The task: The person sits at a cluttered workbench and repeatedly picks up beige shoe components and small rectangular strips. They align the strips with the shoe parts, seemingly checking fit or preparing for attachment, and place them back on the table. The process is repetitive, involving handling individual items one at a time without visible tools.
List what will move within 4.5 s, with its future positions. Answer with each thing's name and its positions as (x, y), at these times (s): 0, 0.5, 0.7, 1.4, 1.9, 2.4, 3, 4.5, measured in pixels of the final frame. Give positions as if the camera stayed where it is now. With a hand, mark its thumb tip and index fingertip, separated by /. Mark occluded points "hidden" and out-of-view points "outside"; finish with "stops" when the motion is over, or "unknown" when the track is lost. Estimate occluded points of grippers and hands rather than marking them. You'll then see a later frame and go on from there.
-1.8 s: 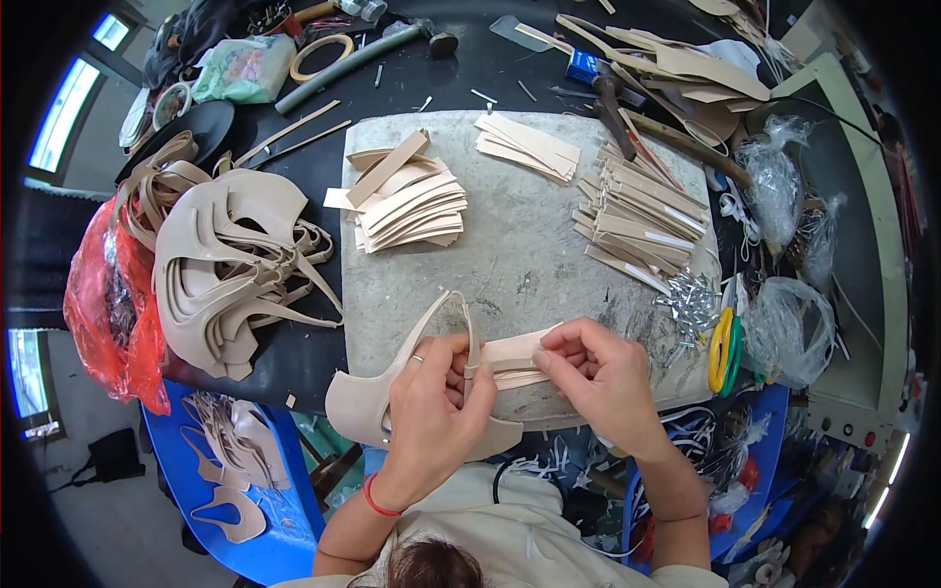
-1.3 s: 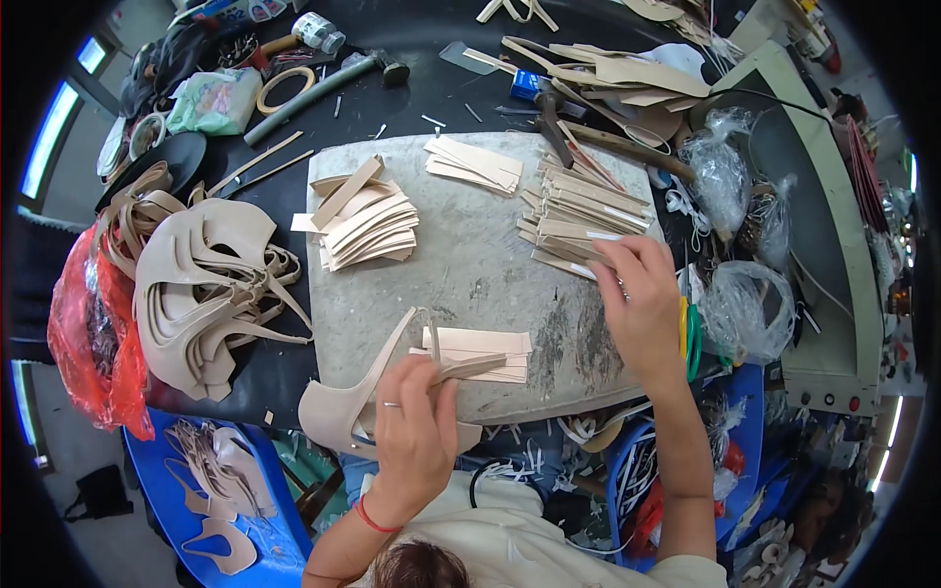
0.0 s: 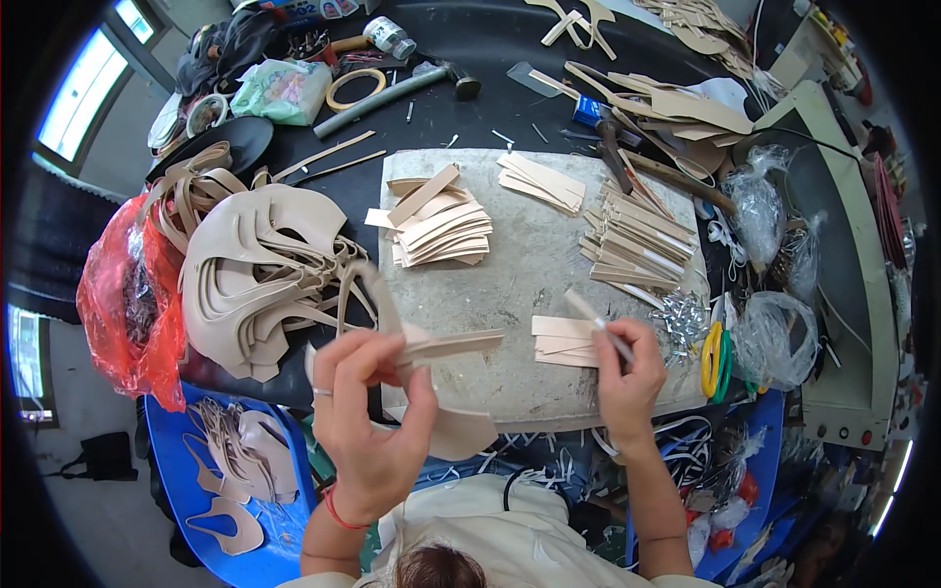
beige horseshoe-shaped shoe upper: (404, 404) (372, 360) stops
narrow beige strap: (448, 345) (506, 342) stops
narrow beige strap with taped end: (598, 323) (510, 372) (486, 374) (447, 355) (453, 349) (499, 375) (505, 374) (481, 366)
left hand: (421, 375)/(399, 340) (515, 394)/(517, 372) (501, 391)/(504, 381) (433, 355)/(448, 354) (439, 352)/(454, 341) (493, 380)/(508, 368) (498, 380)/(517, 368) (496, 389)/(499, 362)
right hand: (599, 336)/(612, 330) (543, 387)/(547, 370) (523, 391)/(526, 373) (608, 453)/(606, 437) (582, 455)/(582, 436) (684, 346)/(686, 335) (693, 341)/(694, 331) (524, 404)/(518, 363)

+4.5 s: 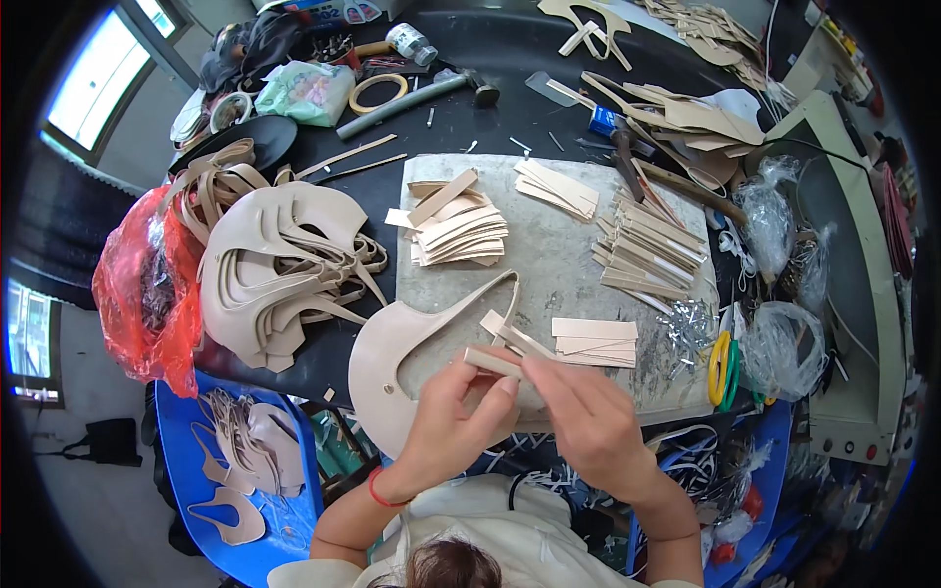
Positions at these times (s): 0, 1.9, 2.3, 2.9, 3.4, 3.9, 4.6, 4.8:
beige horseshoe-shaped shoe upper: (382, 367) (397, 251) (407, 247) (412, 250) (422, 251) (449, 263) (477, 260) (482, 262)
small stack of pale rectangular strips: (594, 341) (594, 341) (594, 341) (594, 341) (585, 339) (552, 390) (579, 391) (579, 391)
narrow beige strap with taped end: (496, 363) (445, 412) (446, 416) (480, 412) (478, 413) (518, 397) (576, 376) (576, 377)
left hand: (509, 386)/(514, 361) (433, 419)/(432, 390) (431, 417)/(436, 396) (448, 418)/(453, 402) (446, 416)/(449, 405) (487, 419)/(478, 397) (554, 389)/(540, 373) (557, 385)/(542, 373)
right hand: (536, 402)/(531, 361) (468, 410)/(458, 402) (464, 421)/(453, 407) (479, 414)/(480, 389) (589, 368)/(587, 338) (594, 396)/(588, 367) (605, 374)/(605, 371) (602, 373)/(609, 369)

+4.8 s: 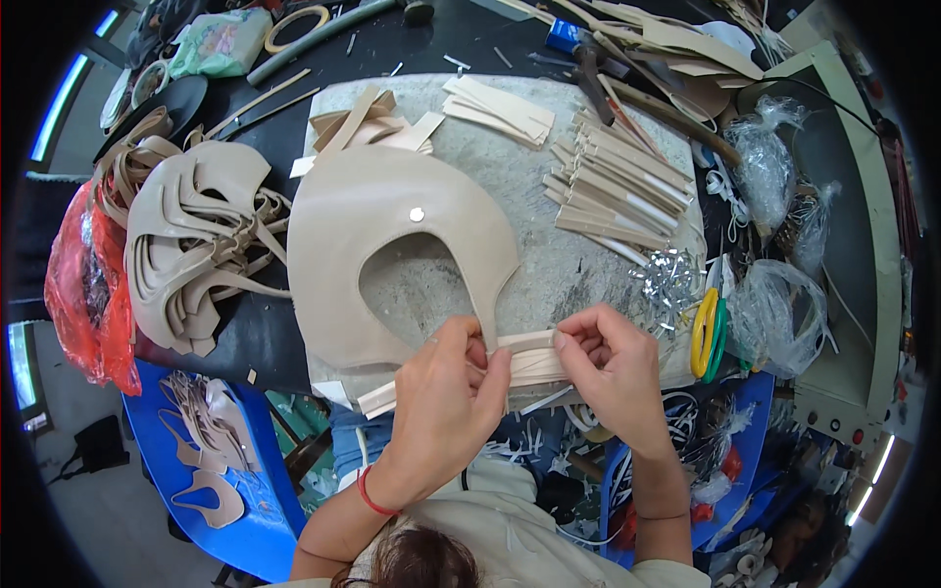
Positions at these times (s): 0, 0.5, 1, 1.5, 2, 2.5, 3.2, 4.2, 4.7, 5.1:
beige horseshoe-shaped shoe upper: (394, 203) (395, 205) outside outside outside outside outside outside outside outside
narrow beige strap with taped end: (525, 340) (503, 383) hidden hidden hidden hidden hidden hidden hidden hidden
narrow beige strap with taped end: hidden hidden hidden hidden hidden hidden (659, 188) (342, 324) (343, 320) (343, 307)
left hand: (501, 351)/(481, 336) (472, 410)/(453, 373) (493, 164)/(508, 96) outside (538, 396)/(585, 354) (477, 367)/(515, 334) (589, 285)/(594, 225) (326, 329)/(325, 322) (335, 323)/(328, 316) (331, 315)/(330, 313)
right hand: (559, 335)/(567, 329) (523, 394)/(519, 348) (598, 318)/(606, 282) (640, 347)/(645, 326) (631, 267)/(635, 241) (627, 239)/(626, 206) (672, 234)/(684, 204) outside outside outside

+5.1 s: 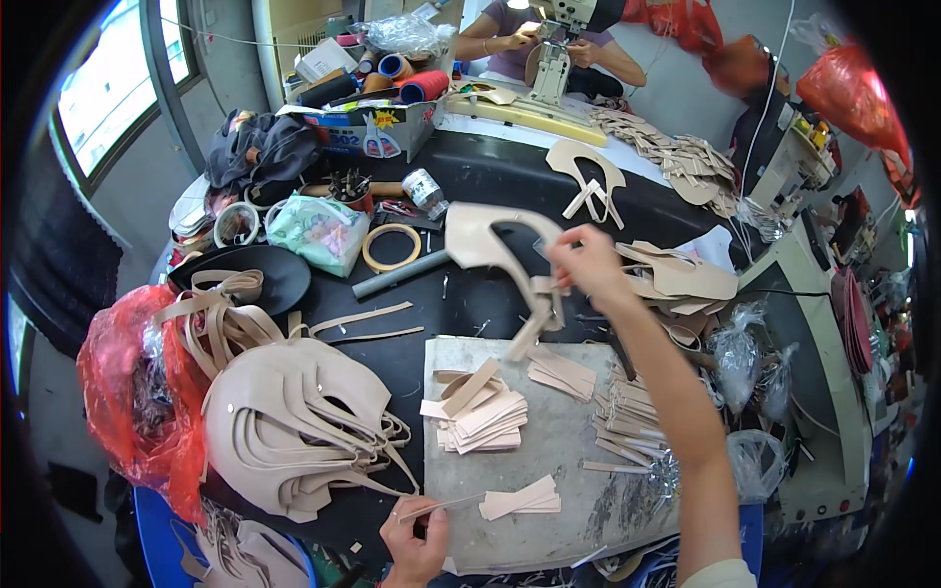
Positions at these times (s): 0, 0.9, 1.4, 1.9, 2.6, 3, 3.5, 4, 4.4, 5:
beige horseshoe-shaped shoe upper: (493, 228) (489, 231) (468, 233) (467, 229) (470, 226) (465, 227) stops
narrow beige strap with taped end: (441, 504) (448, 505) (436, 491) (434, 478) stops
left hand: (437, 511)/(434, 508) (443, 508)/(440, 506) (436, 506)/(426, 514) (450, 322)/(442, 312) (474, 320)/(470, 323) (471, 314)/(471, 311) (478, 321)/(479, 320) (466, 327)/(467, 324) (472, 326)/(471, 321) (467, 327)/(466, 301)
right hand: (547, 247)/(558, 242) (491, 285)/(501, 277) (509, 295)/(518, 297) (496, 318)/(503, 319) (493, 316)/(496, 314) (486, 318)/(486, 309) (490, 316)/(488, 298) (486, 325)/(486, 300) (485, 318)/(484, 315) (488, 314)/(489, 317)

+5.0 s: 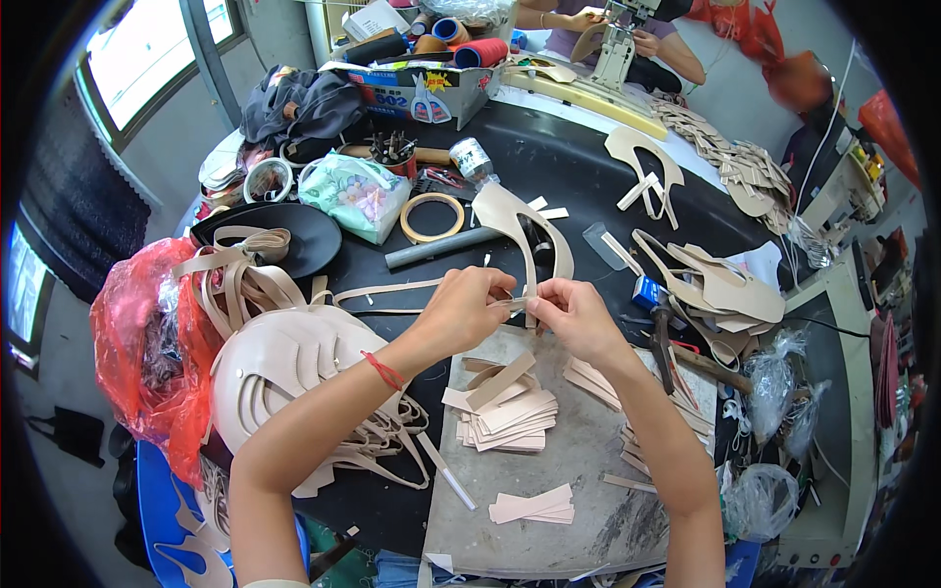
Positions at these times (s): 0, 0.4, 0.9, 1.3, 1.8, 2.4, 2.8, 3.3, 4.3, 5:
beige horseshoe-shaped shoe upper: (513, 210) (508, 211) (508, 210) (505, 212) (508, 212) (513, 208) (538, 189) stops
pale rectangular strip: hidden hidden hidden hidden hidden hidden hidden (619, 356) (578, 347) (577, 368)
left hand: (505, 313)/(507, 284) (501, 313)/(504, 284) (506, 306)/(492, 287) (515, 313)/(501, 313) (496, 305)/(492, 308) (504, 289)/(502, 277) (508, 272)/(496, 248) (466, 449)/(479, 412) (519, 542)/(531, 523) (532, 526)/(552, 495)
right hand: (528, 301)/(528, 304) (527, 305)/(526, 308) (529, 301)/(527, 305) (525, 306)/(524, 307) (566, 266)/(580, 263) (563, 241)/(566, 244) (573, 240)/(573, 244) (632, 397)/(633, 387) (638, 353)/(639, 351) (561, 475)/(568, 455)

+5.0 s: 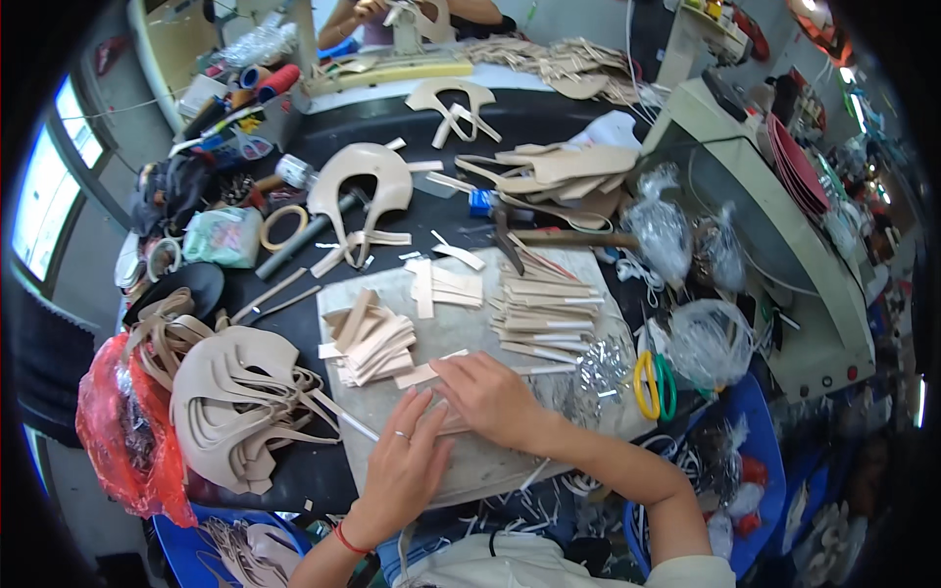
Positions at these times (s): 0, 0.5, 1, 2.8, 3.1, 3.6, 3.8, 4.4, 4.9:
small stack of pale rectangular strips: (456, 419) (457, 424) (435, 431) stops
narrow beige strap with taped end: (347, 416) (347, 416) (361, 430) (416, 490) (416, 478) (402, 474) (334, 454) (415, 466) (426, 469)
left hand: (448, 447)/(443, 409) (458, 464)/(451, 425) (349, 443)/(355, 416) (429, 490)/(427, 479) (427, 481)/(427, 474) (413, 478)/(419, 468) (333, 459)/(342, 449) (414, 469)/(419, 458) (424, 475)/(432, 461)
right hand: (452, 390)/(446, 368) (536, 346)/(534, 334) (453, 382)/(448, 365) (451, 487)/(435, 472) (444, 478)/(432, 462) (456, 453)/(449, 444) (494, 512)/(482, 501) (615, 403)/(606, 387) (590, 410)/(586, 395)

